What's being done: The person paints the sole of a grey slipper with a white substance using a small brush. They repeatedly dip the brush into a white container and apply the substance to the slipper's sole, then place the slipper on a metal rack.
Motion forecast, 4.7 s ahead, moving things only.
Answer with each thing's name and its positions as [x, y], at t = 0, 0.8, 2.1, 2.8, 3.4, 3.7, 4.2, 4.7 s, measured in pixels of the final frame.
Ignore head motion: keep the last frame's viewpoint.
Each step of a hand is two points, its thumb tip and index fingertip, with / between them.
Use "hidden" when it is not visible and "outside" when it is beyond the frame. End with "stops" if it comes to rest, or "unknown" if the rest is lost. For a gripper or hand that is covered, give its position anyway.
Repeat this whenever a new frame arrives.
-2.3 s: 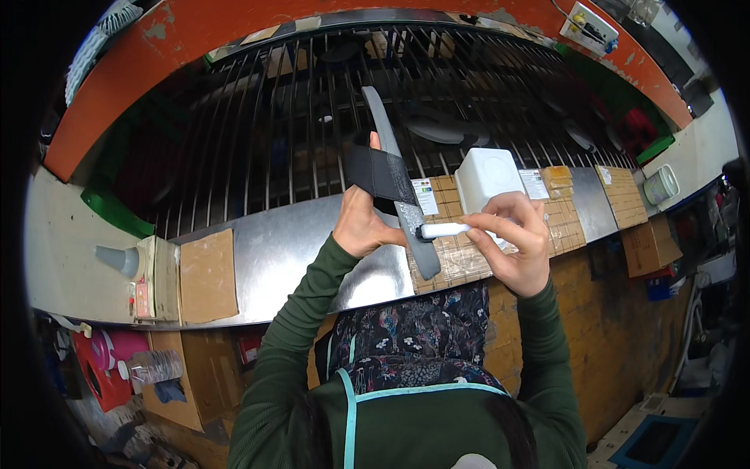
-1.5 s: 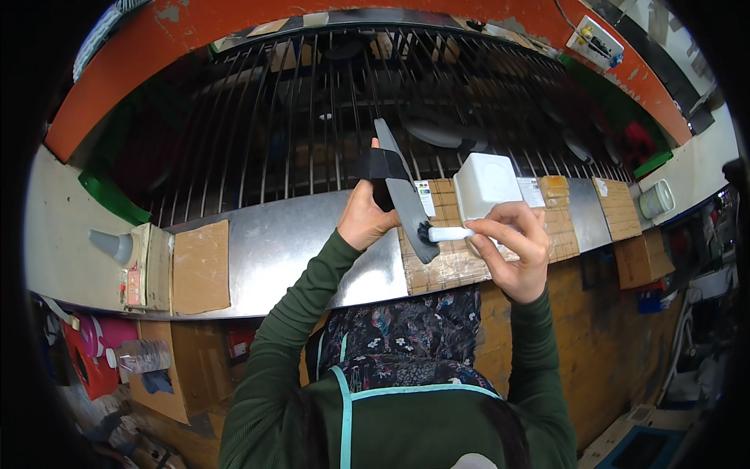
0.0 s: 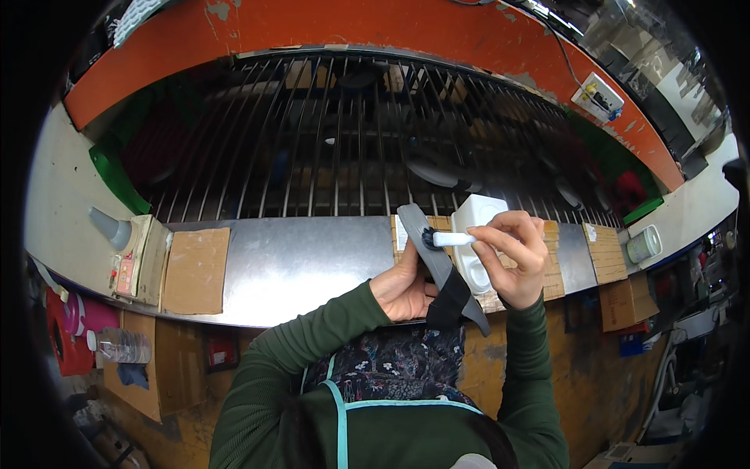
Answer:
grey slipper with black strap: [443, 272] [444, 292] [444, 295] [432, 286] [422, 290] [416, 292] [412, 286] [422, 284]
small white brush with black bristles: [466, 239] [459, 248] [465, 267] [454, 221] [445, 240] [430, 221] [451, 250] [452, 245]
left hand: [411, 232]/[463, 251] [406, 237]/[463, 272] [403, 238]/[462, 273] [419, 255]/[444, 275] unknown
right hand: [476, 244]/[475, 230] [469, 251]/[467, 239] [477, 269]/[474, 257] [465, 227]/[463, 215] [449, 247]/[450, 232] [438, 229]/[440, 215] [455, 254]/[454, 244] [456, 250]/[458, 239]

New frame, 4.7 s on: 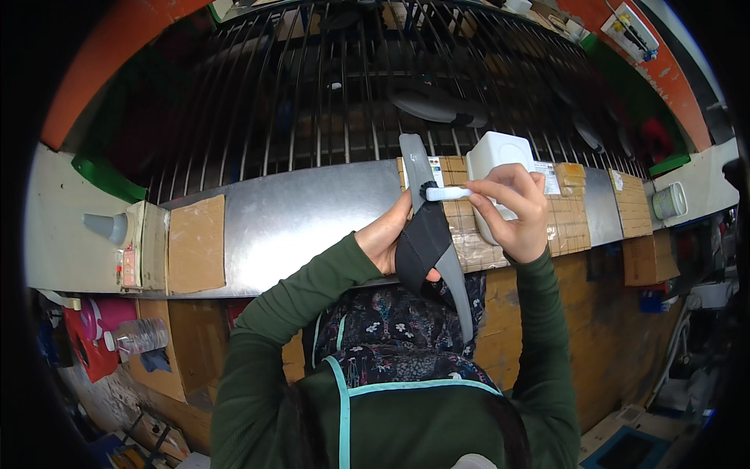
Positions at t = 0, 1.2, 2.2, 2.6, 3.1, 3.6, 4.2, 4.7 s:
grey slipper with black strap: [432, 237] [404, 174] [358, 184] [367, 187] [425, 200] [431, 199] [436, 210] [438, 211]
small white brush with black bristles: [465, 192] [488, 261] [525, 242] [519, 241] [511, 226] [472, 229] [493, 193] [491, 198]
left hand: [408, 181]/[448, 207] [340, 140]/[403, 154] [340, 208]/[330, 180] [352, 213]/[336, 182] [413, 223]/[401, 199] [426, 245]/[415, 210] [427, 251]/[418, 223] [427, 255]/[416, 222]
right hand: [470, 198]/[472, 186] [478, 255]/[468, 234] [523, 242]/[526, 241] [519, 241]/[521, 242] [513, 235]/[513, 230] [474, 237]/[476, 224] [493, 204]/[501, 188] [493, 207]/[499, 190]

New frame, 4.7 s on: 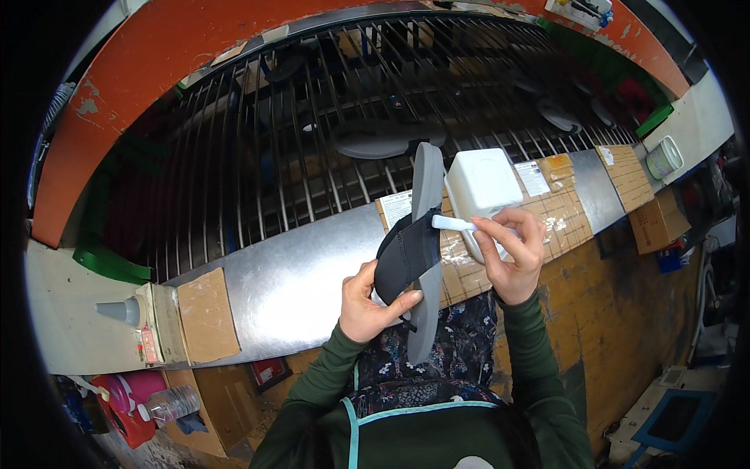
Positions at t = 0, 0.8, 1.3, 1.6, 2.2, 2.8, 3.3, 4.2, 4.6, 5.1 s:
grey slipper with black strap: [422, 250] [418, 252] [414, 242] [412, 241] [405, 235] [396, 226] [384, 221] [391, 224] [428, 253] [425, 249]
small white brush with black bristles: [471, 226] [468, 243] [465, 243] [465, 247] [460, 256] [454, 263] [447, 278] [488, 258] [487, 266] [510, 291]
left hand: [419, 296]/[403, 264] [415, 294]/[401, 261] [411, 284]/[396, 256] [408, 282]/[394, 251] [402, 274]/[387, 240] [397, 259]/[379, 227] [384, 249]/[365, 219] [404, 269]/[378, 228] [423, 291]/[414, 236] [419, 277]/[408, 227]
right hand: [475, 235]/[476, 217] [474, 246]/[473, 231] [471, 249]/[469, 235] [469, 253]/[468, 238] [466, 259]/[465, 244] [460, 267]/[460, 253] [454, 281]/[451, 267] [491, 264]/[471, 280] [487, 271]/[456, 274] [504, 292]/[475, 302]

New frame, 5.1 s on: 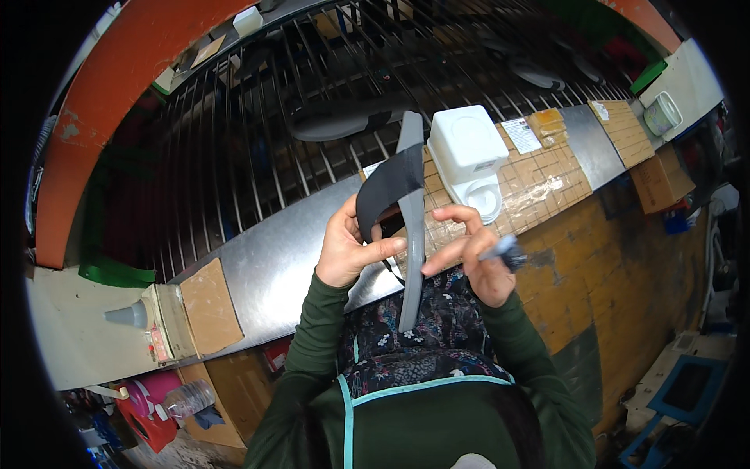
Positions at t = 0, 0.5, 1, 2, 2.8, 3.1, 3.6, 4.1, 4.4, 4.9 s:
grey slipper with black strap: [407, 213] [357, 184] [361, 188] [370, 185] [358, 174] [354, 170] [353, 167] [365, 170] [369, 168] [374, 166]
small white brush with black bristles: [497, 250] [470, 243] [455, 239] [455, 228] [454, 232] [453, 232] [454, 225] [449, 208] [443, 192] [430, 176]
left hand: [402, 243]/[388, 193] [376, 214]/[344, 192] [388, 223]/[354, 205] [394, 225]/[359, 199] [377, 208]/[344, 187] [369, 196]/[339, 181] [359, 180]/[337, 165] [358, 165]/[349, 157] [354, 153]/[354, 155] [350, 141]/[358, 148]
right hand: [489, 251]/[462, 264] [468, 253]/[463, 247] [459, 247]/[459, 235] [458, 239]/[457, 218] [457, 245]/[456, 224] [457, 243]/[456, 222] [457, 237]/[456, 217] [451, 219]/[449, 199] [445, 205]/[441, 185] [439, 185]/[429, 167]

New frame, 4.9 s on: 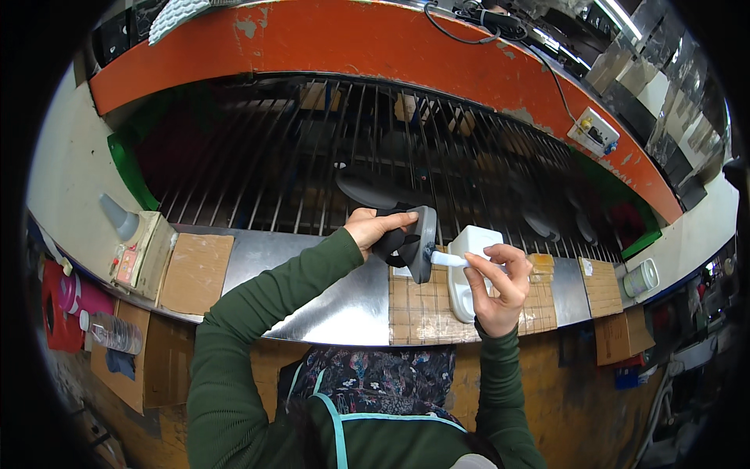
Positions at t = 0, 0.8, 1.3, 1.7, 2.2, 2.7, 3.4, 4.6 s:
grey slipper with black strap: [415, 240] [410, 235] [359, 237] [370, 243] [368, 244] [393, 249] [380, 256] [264, 196]
small white brush with black bristles: [464, 261] [460, 252] [409, 297] [413, 299] [401, 327] [395, 284] [434, 243] [436, 316]
left hand: [409, 214]/[408, 222] [404, 213]/[405, 225] [342, 280]/[342, 247] [351, 283]/[354, 256] [332, 266]/[350, 258] [360, 259]/[368, 237] [338, 284]/[348, 272] [245, 191]/[250, 188]
right hand: [465, 271]/[468, 255] [462, 258]/[463, 243] [411, 303]/[412, 286] [414, 304]/[418, 287] [405, 319]/[412, 303] [407, 289]/[412, 271] [443, 256]/[451, 238] [433, 310]/[426, 305]

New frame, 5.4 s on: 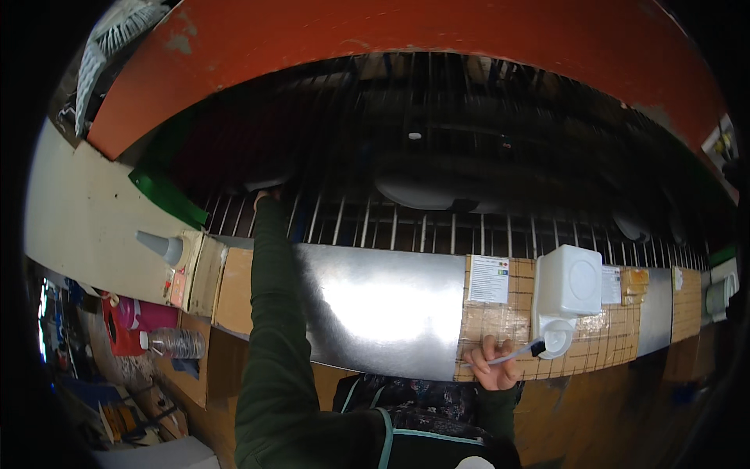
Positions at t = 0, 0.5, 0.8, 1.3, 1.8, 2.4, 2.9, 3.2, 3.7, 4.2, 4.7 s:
grey slipper with black strap: [439, 190] [439, 190] [436, 187] [451, 323] [457, 333] [424, 332] [434, 333] [435, 333] [405, 299] [442, 344] [463, 344]
small white brush with black bristles: [510, 355] [508, 351] [558, 385] [581, 374] [578, 350] [587, 340] [587, 340] [587, 340] [578, 355] [579, 355] [569, 358]
left hand: [259, 179]/[265, 180] [348, 181]/[348, 187] [408, 176]/[400, 168] [439, 370]/[452, 348] [418, 374]/[417, 346] [380, 355]/[399, 342] [388, 355]/[401, 340] [409, 369]/[410, 337] [316, 296]/[361, 269] [351, 322]/[408, 301] [371, 322]/[435, 305]
right hand: [510, 360]/[505, 354] [505, 350]/[498, 343] [551, 382]/[551, 372] [572, 368]/[575, 364] [575, 337]/[580, 331] [584, 144]/[585, 135] [610, 137]/[617, 130] [631, 159]/[636, 146] [566, 354]/[579, 342] [573, 353]/[575, 347] [571, 356]/[567, 357]

